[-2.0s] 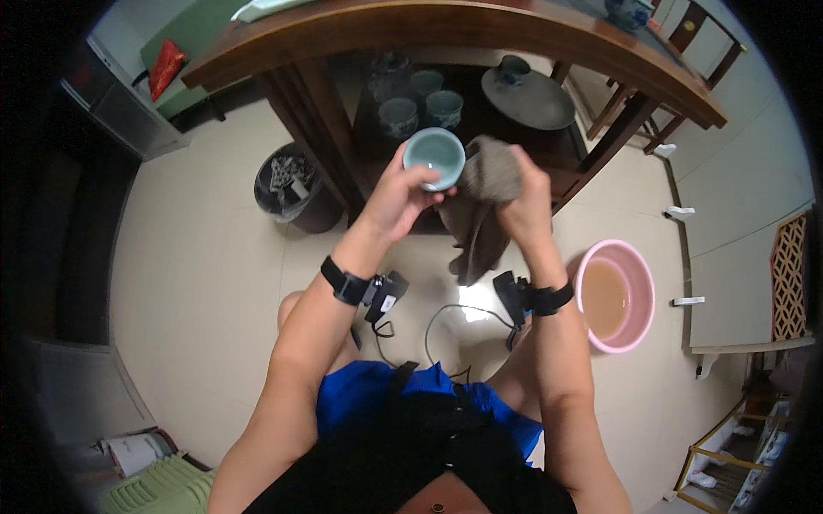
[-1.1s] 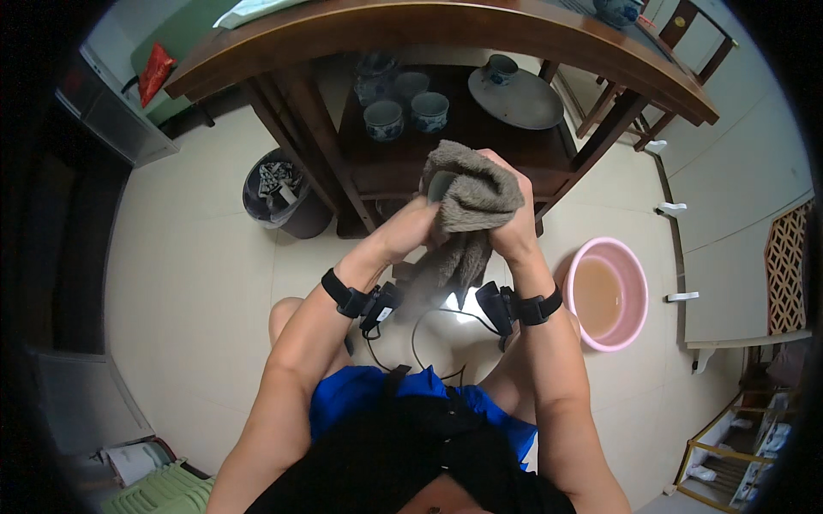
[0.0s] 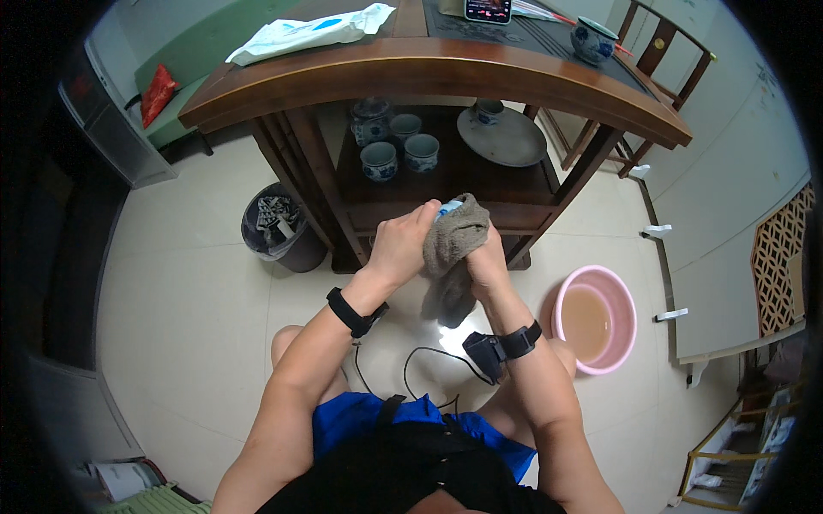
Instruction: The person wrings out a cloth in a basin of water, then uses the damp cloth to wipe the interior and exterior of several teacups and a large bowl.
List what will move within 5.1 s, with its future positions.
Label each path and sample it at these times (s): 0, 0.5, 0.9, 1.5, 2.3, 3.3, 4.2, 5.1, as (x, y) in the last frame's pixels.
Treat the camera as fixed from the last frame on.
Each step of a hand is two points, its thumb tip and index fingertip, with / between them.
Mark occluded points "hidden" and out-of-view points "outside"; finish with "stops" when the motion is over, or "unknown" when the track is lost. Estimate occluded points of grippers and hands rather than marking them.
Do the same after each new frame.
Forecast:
gray-brown cloth: (454, 240) (472, 244) (449, 238) (453, 265) (534, 251) (500, 258) (518, 263) (562, 256)
blue-and-white teacup: (449, 209) (447, 227) (447, 222) (446, 214) (464, 162) (452, 133) hidden (446, 135)
blue-and-white teacup: (489, 111) (489, 111) (489, 111) (489, 111) (489, 111) (489, 111) hidden (523, 137)
left hand: (436, 231)/(436, 205) (453, 237)/(437, 176) (417, 241)/(430, 181) (427, 223)/(444, 193) (446, 157)/(436, 139) (435, 112)/(435, 86) (480, 113)/(478, 87) (533, 136)/(517, 123)
right hand: (451, 223)/(454, 209) (485, 210)/(466, 200) (448, 224)/(440, 218) (474, 214)/(448, 213) (567, 216)/(542, 207) (511, 242)/(495, 227) (532, 252)/(519, 239) (588, 243)/(574, 224)

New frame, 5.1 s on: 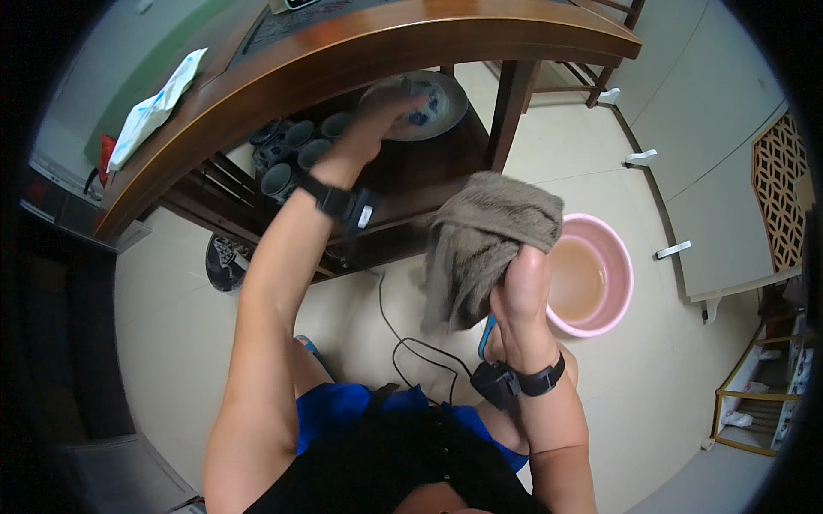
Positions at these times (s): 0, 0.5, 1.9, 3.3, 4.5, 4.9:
gray-brown cloth: (486, 242) (376, 250) (356, 210) (387, 253) (381, 203) (378, 253)
blue-and-white teacup: (419, 103) (354, 218) (307, 233) (341, 270) (343, 277) (311, 235)
left hand: (431, 99)/(418, 87) (371, 225)/(366, 199) (340, 244)/(307, 196) (389, 280)/(343, 220) (392, 294)/(351, 226) (351, 243)/(308, 192)
right hand: (517, 218)/(497, 196) (353, 276)/(364, 220) (341, 210)/(337, 193) (376, 211)/(359, 208) (377, 206)/(354, 208) (362, 269)/(358, 214)

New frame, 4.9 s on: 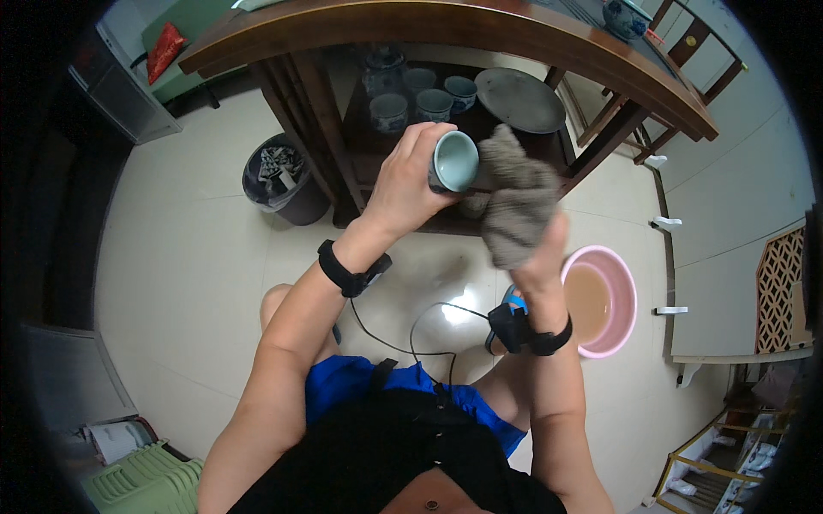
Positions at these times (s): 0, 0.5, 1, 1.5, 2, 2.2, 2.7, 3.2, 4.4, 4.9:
gray-brown cloth: (517, 199) (451, 231) (426, 233) (462, 211) (401, 227) (410, 235) (429, 213) (424, 215) (488, 201) (438, 238)
blue-and-white teacup: (451, 162) (456, 175) (411, 208) (458, 163) (410, 190) (412, 191) (420, 166) (417, 170) (403, 182) (415, 223)
left hand: (467, 188)/(458, 126) (451, 194)/(462, 156) (414, 238)/(427, 193) (457, 160)/(459, 142) (418, 151)/(426, 176) (422, 160)/(424, 172) (410, 141)/(423, 149) (421, 154)/(422, 148) (391, 141)/(420, 174) (420, 170)/(430, 215)
right hand: (495, 208)/(512, 161) (455, 213)/(449, 193) (434, 252)/(423, 228) (469, 188)/(460, 176) (432, 234)/(418, 205) (427, 230)/(420, 204) (423, 198)/(428, 175) (421, 208)/(423, 183) (531, 165)/(516, 149) (435, 209)/(427, 189)

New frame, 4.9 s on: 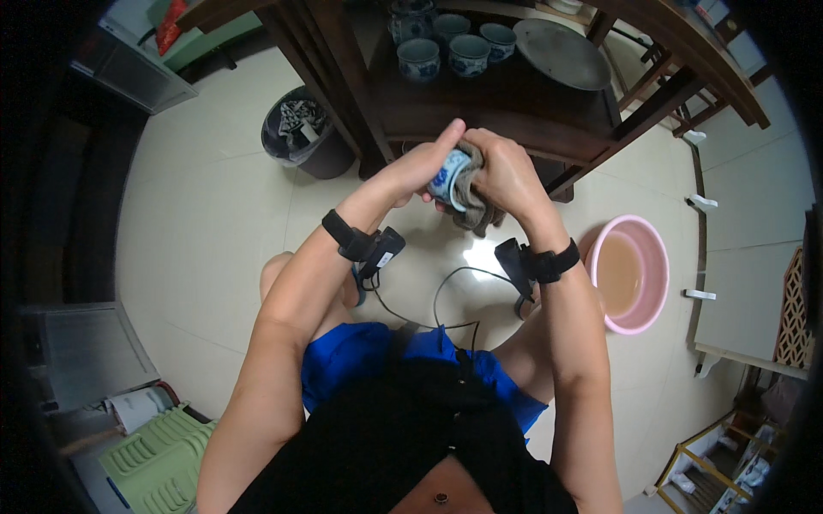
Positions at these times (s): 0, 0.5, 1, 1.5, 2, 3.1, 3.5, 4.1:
gray-brown cloth: (473, 195) (447, 198) (423, 215) (523, 120) (543, 102) (494, 127) (539, 116) (454, 171)
blue-and-white teacup: (449, 177) (439, 152) (430, 141) (410, 136) (423, 161) (477, 148) (400, 95) (436, 98)
left hand: (456, 120)/(465, 170) (431, 123)/(442, 127) (412, 101)/(434, 110) (393, 97)/(425, 130) (419, 140)/(440, 158) (472, 129)/(466, 103) (370, 60)/(428, 66) (419, 77)/(451, 72)
right hand: (471, 163)/(462, 141) (429, 162)/(427, 159) (432, 169)/(432, 156) (541, 92)/(531, 82) (629, 111)/(591, 70) (499, 119)/(482, 119) (553, 108)/(567, 91) (472, 190)/(462, 129)

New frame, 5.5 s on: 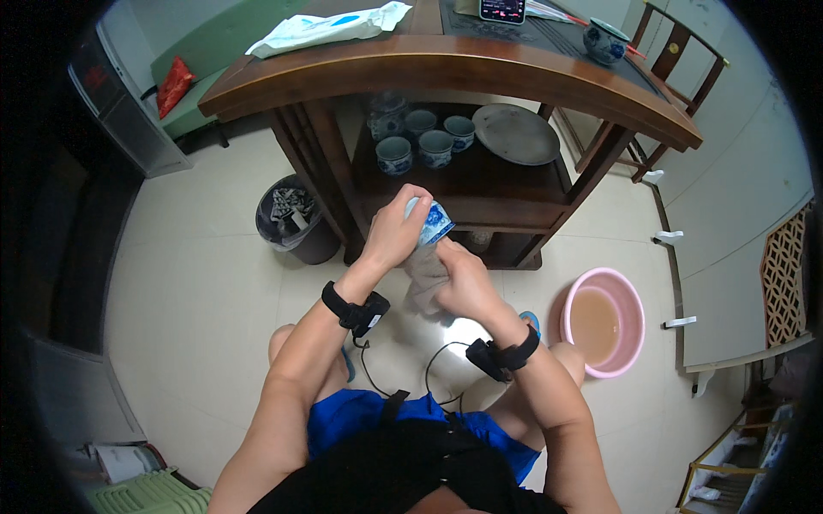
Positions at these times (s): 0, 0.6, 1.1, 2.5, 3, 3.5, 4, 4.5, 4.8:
gray-brown cloth: (427, 276) (471, 269) (445, 280) (447, 271) (417, 254) (496, 204) (438, 229) (470, 224) (471, 244)
blue-and-white teacup: (431, 221) (447, 222) (439, 220) (419, 214) (392, 185) (409, 195) (424, 208) (440, 222) (441, 231)
left hand: (427, 200)/(424, 199) (442, 234)/(446, 193) (436, 210)/(437, 197) (401, 176)/(433, 184) (360, 163)/(390, 164) (385, 172)/(414, 181) (420, 203)/(441, 201) (437, 211)/(439, 203) (444, 217)/(436, 201)
right hand: (437, 281)/(430, 255) (465, 245)/(458, 235) (445, 259)/(437, 247) (456, 277)/(446, 235) (447, 268)/(419, 224) (477, 221)/(519, 167) (433, 238)/(446, 196) (472, 207)/(468, 191) (487, 207)/(468, 199)

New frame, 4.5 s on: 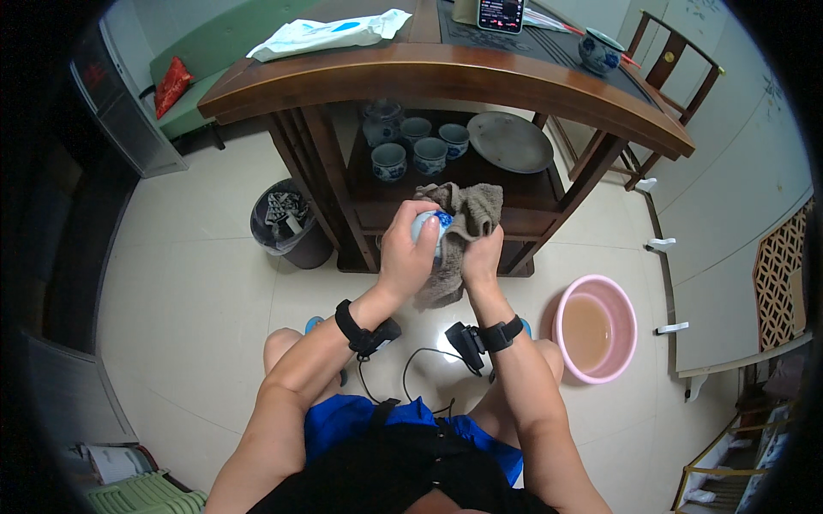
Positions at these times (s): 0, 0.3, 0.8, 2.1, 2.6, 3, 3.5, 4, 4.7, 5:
gray-brown cloth: (463, 231) (463, 251) (458, 225) (438, 229) (522, 221) (559, 230) (554, 228) (540, 233) (539, 234) (560, 241)
blue-and-white teacup: (433, 229) (435, 238) (431, 207) (406, 187) (455, 217) (463, 177) (387, 134) (388, 143) (401, 142) (401, 142)
left hand: (430, 218)/(432, 210) (437, 224)/(430, 208) (430, 203)/(432, 196) (403, 192)/(416, 181) (440, 216)/(457, 231) (446, 166)/(451, 192) (368, 131)/(368, 135) (374, 131)/(367, 135) (395, 146)/(378, 131) (476, 179)/(473, 177)
right hand: (465, 214)/(461, 199) (479, 214)/(461, 206) (455, 223)/(476, 192) (420, 241)/(436, 205) (548, 198)/(536, 187) (600, 210)/(580, 188) (588, 205)/(568, 182) (568, 209)/(551, 189) (568, 212)/(551, 192) (603, 230)/(583, 209)

